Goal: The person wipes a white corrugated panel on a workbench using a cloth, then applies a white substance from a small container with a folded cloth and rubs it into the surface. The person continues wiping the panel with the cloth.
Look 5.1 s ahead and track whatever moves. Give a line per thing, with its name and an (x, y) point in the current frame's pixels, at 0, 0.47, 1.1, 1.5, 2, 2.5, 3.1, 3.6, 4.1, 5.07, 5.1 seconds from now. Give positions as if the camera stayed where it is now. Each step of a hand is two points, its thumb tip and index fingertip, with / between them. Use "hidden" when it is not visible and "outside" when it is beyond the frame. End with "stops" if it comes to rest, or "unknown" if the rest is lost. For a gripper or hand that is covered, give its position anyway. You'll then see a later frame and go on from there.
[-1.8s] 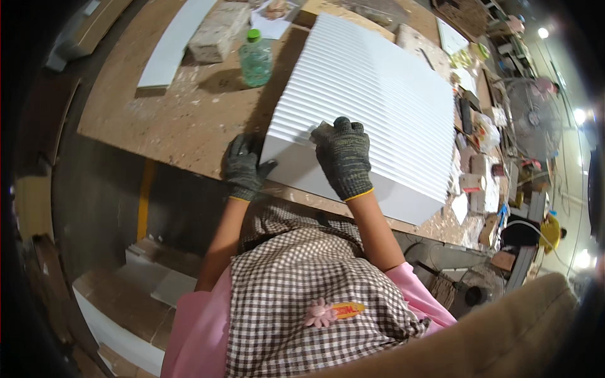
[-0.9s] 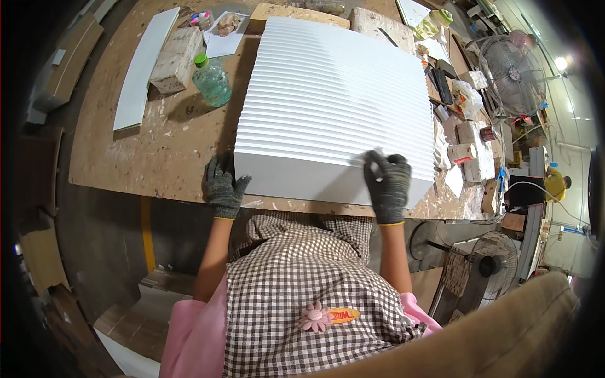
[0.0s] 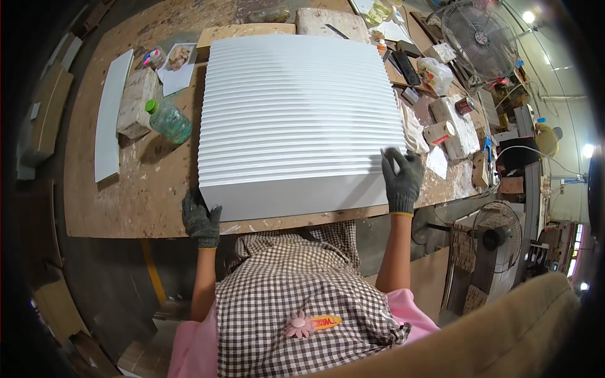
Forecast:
small folded gray sandpaper: (389, 152) (342, 101) (338, 100) (367, 87) (351, 80) (339, 75) (361, 77) (364, 64) (270, 53) (344, 54) (337, 51)
right hand: (383, 158)/(387, 150) (347, 110)/(341, 108) (345, 114)/(340, 108) (363, 95)/(361, 90) (350, 87)/(351, 83) (338, 81)/(339, 76) (356, 76)/(358, 76) (359, 64)/(360, 62) (271, 58)/(273, 59) (341, 59)/(342, 59) (336, 59)/(336, 58)

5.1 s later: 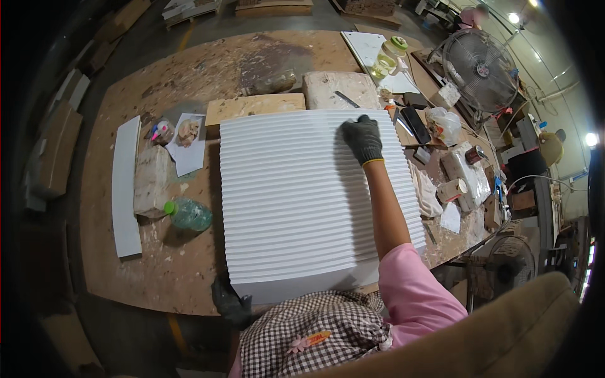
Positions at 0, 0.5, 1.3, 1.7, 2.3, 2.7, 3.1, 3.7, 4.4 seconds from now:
small folded gray sandpaper: (350, 123) (368, 121) (416, 130) (394, 134) (271, 144) (402, 131) (390, 134) (356, 157) (369, 156)
right hand: (349, 131)/(349, 131) (368, 130)/(364, 128) (422, 130)/(415, 126) (400, 131)/(391, 130) (273, 149)/(272, 145) (396, 133)/(397, 129) (385, 132)/(387, 133) (352, 165)/(352, 163) (370, 168)/(365, 160)

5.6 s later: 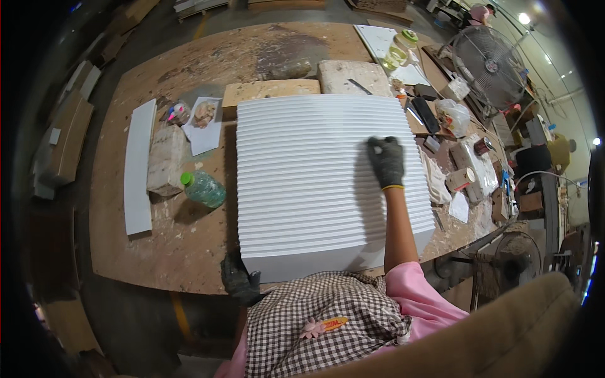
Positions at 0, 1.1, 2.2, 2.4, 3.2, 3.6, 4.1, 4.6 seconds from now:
small folded gray sandpaper: (376, 145) (409, 154) (418, 199) (432, 193) (461, 211) stops
white wiping cloth: (436, 181) (436, 181) (436, 181) (436, 181) (430, 168) (417, 195) (234, 200) (250, 185)
left hand: (257, 271)/(236, 257) (255, 272)/(232, 256) (248, 268)/(223, 251) (251, 266)/(227, 249) (255, 267)/(229, 249) (271, 263)/(240, 244) (276, 258)/(243, 237) (279, 251)/(243, 225)
right hand: (370, 147)/(371, 145) (403, 159)/(405, 151) (405, 206)/(409, 205) (424, 199)/(427, 192) (428, 188)/(431, 170) (419, 204)/(425, 184) (256, 215)/(248, 204) (257, 213)/(258, 213)

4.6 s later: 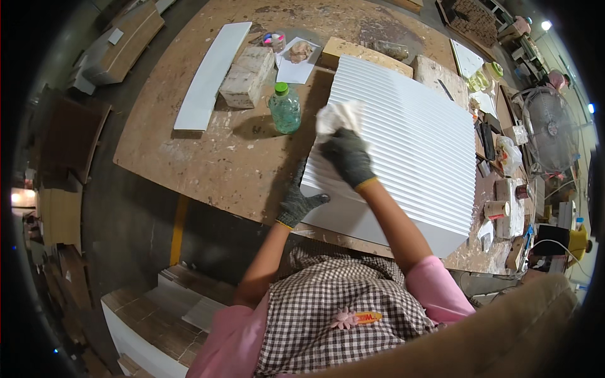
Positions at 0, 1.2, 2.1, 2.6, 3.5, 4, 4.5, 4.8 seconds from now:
white wiping cloth: (338, 121) (425, 176) (362, 110) (376, 111) (458, 135) (411, 95) (381, 84) (337, 64)
left hand: (327, 199)/(303, 161) (318, 197)/(298, 157) (310, 156)/(297, 135) (320, 153)/(305, 135) (328, 140)/(309, 109) (327, 143)/(304, 118) (333, 141)/(311, 117) (327, 140)/(304, 120)
right hand: (327, 152)/(328, 152) (422, 198)/(421, 186) (356, 115)/(353, 104) (361, 114)/(369, 104) (442, 125)/(457, 125) (403, 102)/(398, 103) (356, 87)/(356, 85) (329, 77)/(326, 70)

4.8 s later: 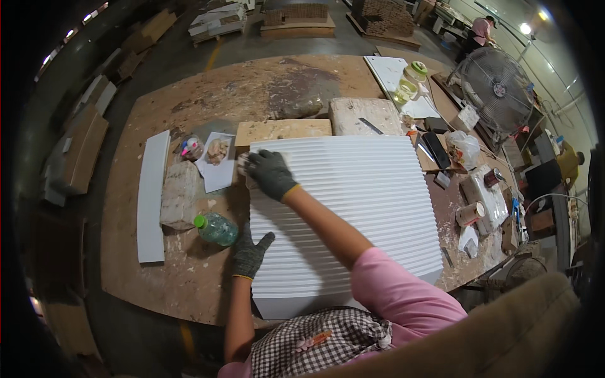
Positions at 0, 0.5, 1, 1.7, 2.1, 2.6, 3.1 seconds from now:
white wiping cloth: (251, 163) (415, 157) (271, 149) (425, 157) (387, 174) (443, 184) (453, 194)
right hand: (254, 172)/(250, 165) (408, 154)/(408, 151) (273, 165)/(267, 161) (414, 160)/(416, 158) (376, 184)/(376, 177) (436, 179)/(437, 176) (455, 180)/(451, 179)

